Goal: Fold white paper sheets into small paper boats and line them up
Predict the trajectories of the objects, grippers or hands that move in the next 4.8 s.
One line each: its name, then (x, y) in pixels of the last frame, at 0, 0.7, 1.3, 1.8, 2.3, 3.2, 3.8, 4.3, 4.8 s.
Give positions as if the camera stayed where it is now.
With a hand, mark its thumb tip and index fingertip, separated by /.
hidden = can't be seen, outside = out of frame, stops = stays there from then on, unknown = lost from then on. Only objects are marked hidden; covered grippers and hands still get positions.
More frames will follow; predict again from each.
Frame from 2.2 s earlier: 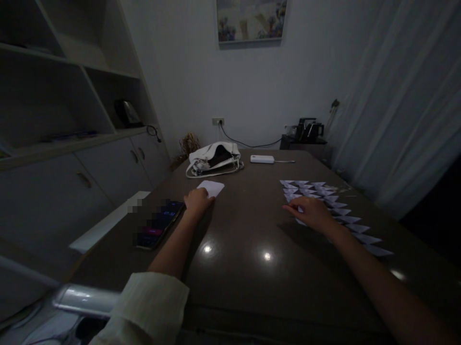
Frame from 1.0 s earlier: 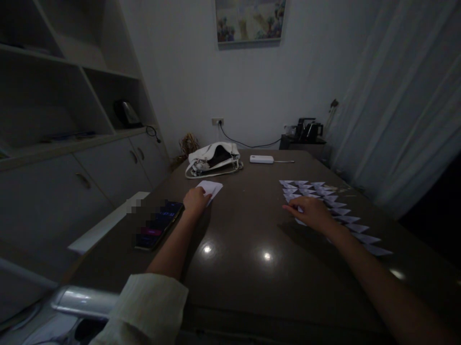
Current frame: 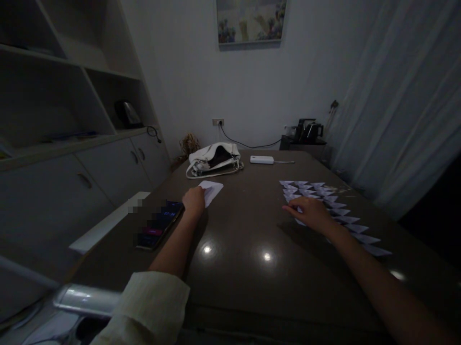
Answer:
white paper sheet: (210, 195) (263, 205) (262, 217) (253, 222) (254, 226) stops
left hand: (203, 190)/(201, 194) (256, 208)/(255, 208) (253, 210)/(256, 211) (247, 212)/(253, 213) (248, 216)/(254, 216) stops
right hand: (284, 207)/(292, 213) (271, 215)/(271, 214) (266, 213)/(262, 212) (307, 232)/(298, 224) (308, 218)/(306, 219) (304, 217)/(303, 218) (322, 207)/(326, 220) (329, 201)/(332, 221) (327, 204)/(333, 222)

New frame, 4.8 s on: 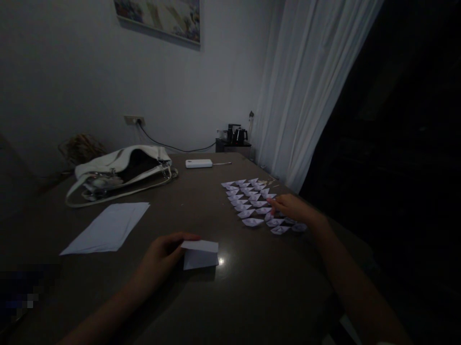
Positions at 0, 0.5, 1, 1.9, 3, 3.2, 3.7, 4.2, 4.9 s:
right hand: (267, 200)/(273, 214) (263, 200)/(266, 218) (257, 212)/(259, 226) (217, 246)/(209, 220) (205, 243)/(206, 242) (206, 242)/(207, 243) (206, 243)/(210, 246) (206, 243)/(213, 247) (206, 242)/(214, 247)

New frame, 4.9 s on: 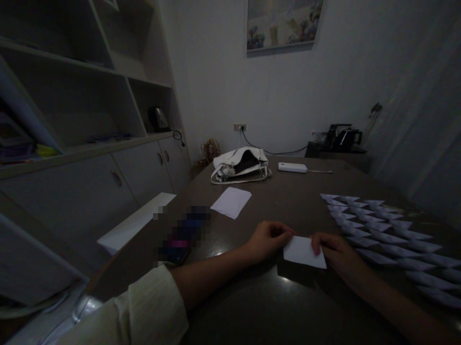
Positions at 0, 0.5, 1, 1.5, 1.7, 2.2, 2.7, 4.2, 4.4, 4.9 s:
left hand: (293, 235)/(296, 237) (293, 235)/(296, 236) (293, 235)/(297, 237) (299, 241)/(297, 248) (298, 241)/(296, 247) (295, 230)/(292, 237) (299, 237)/(292, 247) (298, 236)/(292, 239) stops
right hand: (309, 245)/(316, 254) (310, 247)/(317, 255) (309, 246)/(317, 255) (311, 252)/(320, 264) (310, 252)/(318, 263) (308, 232)/(300, 237) (304, 238)/(304, 243) (304, 237)/(304, 240) stops

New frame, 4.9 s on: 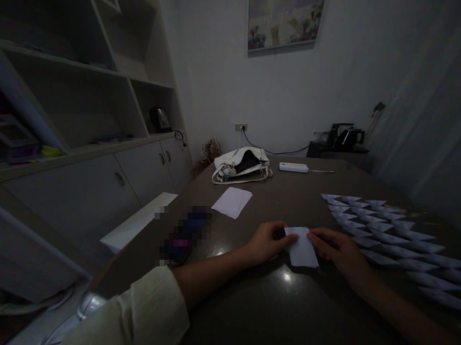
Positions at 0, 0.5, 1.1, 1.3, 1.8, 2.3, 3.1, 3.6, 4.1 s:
left hand: (298, 237)/(291, 240) (297, 238)/(290, 241) (298, 238)/(291, 242) (298, 238)/(291, 241) (265, 215)/(260, 221) (259, 216)/(252, 224) (293, 231)/(288, 237) (295, 236)/(288, 240) (295, 233)/(287, 244)

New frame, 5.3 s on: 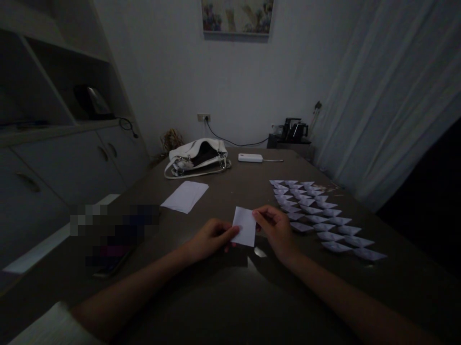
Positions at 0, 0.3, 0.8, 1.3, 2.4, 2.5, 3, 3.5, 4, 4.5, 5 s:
white paper sheet: (244, 227) (245, 232) (240, 247) (233, 243) (245, 233) (245, 234) (245, 236) (244, 238) (237, 241) (240, 235) (240, 236)
left hand: (241, 228)/(234, 248) (240, 237)/(230, 252) (234, 241)/(232, 246) (228, 234)/(223, 243) (230, 226)/(240, 218) (230, 231)/(241, 218) (233, 225)/(240, 220) (236, 230)/(233, 236) (237, 229)/(235, 227) stops
right hand: (253, 212)/(253, 218) (251, 214)/(249, 212) (244, 236)/(241, 236) (257, 222)/(259, 226) (249, 219)/(249, 225) (248, 220)/(248, 226) (246, 225)/(246, 225) (243, 228)/(240, 222) (238, 234)/(234, 220) (242, 228)/(242, 219) (242, 225)/(239, 228)

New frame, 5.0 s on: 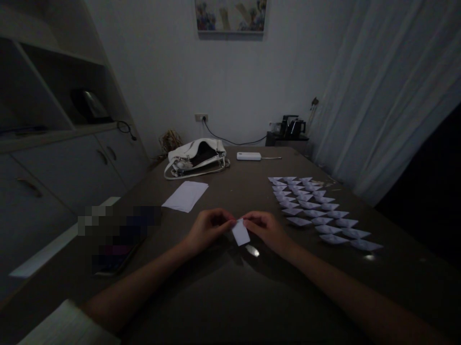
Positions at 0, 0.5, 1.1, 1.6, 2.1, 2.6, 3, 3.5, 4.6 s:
left hand: (236, 223)/(235, 224) (237, 222)/(234, 228) (237, 227)/(234, 225) (237, 232)/(235, 231) (239, 227)/(236, 229) (238, 226)/(236, 230) (237, 223)/(235, 228) (238, 224)/(232, 236) (240, 231)/(233, 245)

